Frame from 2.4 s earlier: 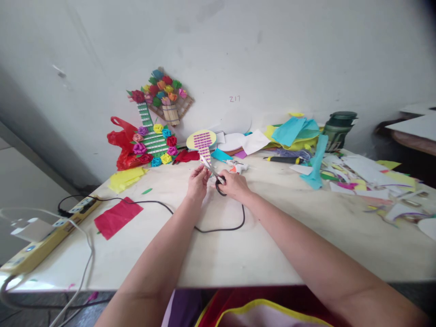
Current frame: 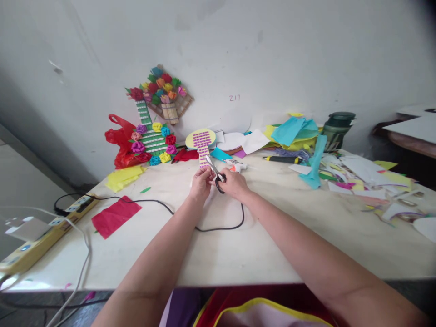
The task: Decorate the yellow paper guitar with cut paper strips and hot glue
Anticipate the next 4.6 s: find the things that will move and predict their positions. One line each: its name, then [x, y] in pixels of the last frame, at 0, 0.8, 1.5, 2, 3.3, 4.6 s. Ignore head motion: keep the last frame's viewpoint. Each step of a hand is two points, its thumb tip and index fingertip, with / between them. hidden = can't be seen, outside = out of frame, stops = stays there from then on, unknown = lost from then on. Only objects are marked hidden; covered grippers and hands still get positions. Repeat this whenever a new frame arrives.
white paper strip: [209, 167] [208, 166] [210, 167] [212, 167] [214, 168] [222, 170]
left hand: [212, 168]/[210, 169] [211, 167]/[207, 166] [213, 168]/[209, 166] [215, 169]/[210, 167] [217, 169]/[214, 168] [219, 175]/[217, 174]

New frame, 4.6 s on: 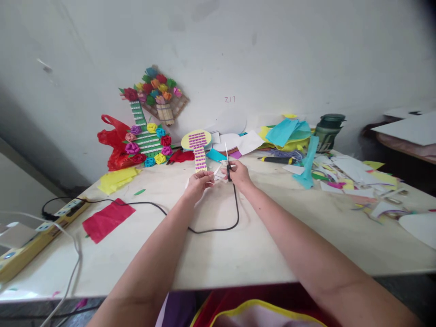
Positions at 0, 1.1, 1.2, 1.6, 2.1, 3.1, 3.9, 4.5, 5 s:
black-handled scissors: hidden [227, 166] [227, 166] [228, 165] [220, 169] [214, 179] [214, 182] stops
white paper strip: [217, 171] [214, 172] [214, 172] [212, 173] [208, 172] [197, 170] stops
left hand: [214, 176]/[212, 175] [208, 169]/[209, 169] [207, 169]/[207, 169] [205, 168]/[206, 169] [203, 166]/[206, 172] [192, 166]/[192, 169] stops

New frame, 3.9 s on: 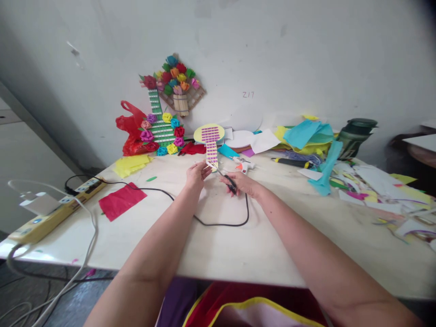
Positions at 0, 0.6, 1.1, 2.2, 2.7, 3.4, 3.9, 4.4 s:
black-handled scissors: [225, 177] [226, 177] [225, 178] [224, 178] [224, 178] [224, 178] [232, 166] [233, 165]
white paper strip: [211, 165] [211, 165] [211, 165] [209, 166] [209, 165] [207, 165] [219, 166] [220, 170]
left hand: [206, 161]/[206, 163] [207, 161]/[207, 162] [206, 161]/[206, 162] [205, 161]/[205, 162] [204, 161]/[204, 161] [203, 160]/[205, 160] [217, 163]/[216, 165] [218, 164]/[217, 167]
right hand: [219, 180]/[223, 185] [218, 179]/[223, 185] [218, 179]/[223, 185] [217, 180]/[224, 186] [218, 181]/[222, 186] [217, 183]/[220, 185] [221, 172]/[227, 168] [223, 170]/[228, 165]

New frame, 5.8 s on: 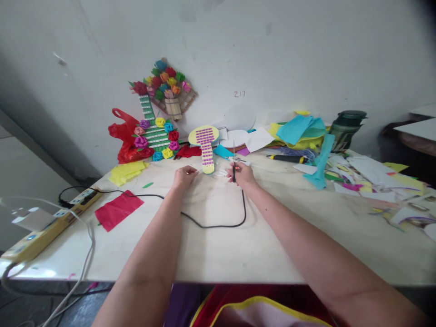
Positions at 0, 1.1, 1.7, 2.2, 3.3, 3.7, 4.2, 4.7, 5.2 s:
black-handled scissors: [234, 164] [228, 171] [227, 170] [227, 171] [234, 162] [229, 163] [229, 161] [223, 168] [221, 177]
white paper strip: [198, 172] [198, 172] [198, 172] [198, 172] [213, 170] [214, 171] [216, 172] [213, 172] [205, 172]
left hand: [198, 174]/[196, 174] [199, 175]/[197, 172] [198, 175]/[197, 172] [199, 175]/[197, 172] [218, 172]/[217, 164] [215, 167]/[213, 174] [216, 168]/[215, 174] [209, 167]/[208, 172] [205, 169]/[201, 170]
right hand: [224, 168]/[230, 166] [218, 176]/[225, 173] [219, 177]/[224, 174] [219, 177]/[224, 174] [223, 169]/[230, 163] [219, 171]/[223, 164] [219, 170]/[223, 162] [215, 174]/[219, 167] [215, 185]/[218, 182]

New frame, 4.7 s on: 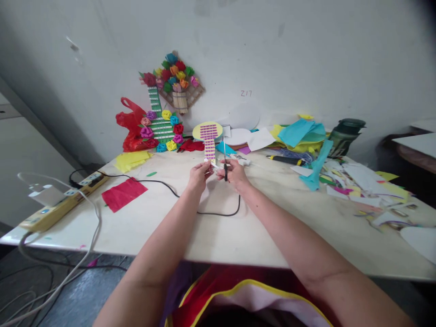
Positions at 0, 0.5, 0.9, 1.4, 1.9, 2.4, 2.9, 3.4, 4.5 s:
black-handled scissors: [225, 163] [222, 171] [219, 176] stops
white paper strip: [215, 165] [207, 165] [204, 166] stops
left hand: [211, 161]/[210, 166] [208, 163]/[203, 163] [201, 163]/[200, 165] [198, 165]/[199, 164] stops
right hand: [217, 168]/[221, 162] [216, 177]/[218, 175] [215, 184]/[217, 182] [217, 185]/[219, 174] [219, 185]/[221, 174] [219, 185]/[221, 175] [220, 185]/[220, 174] stops

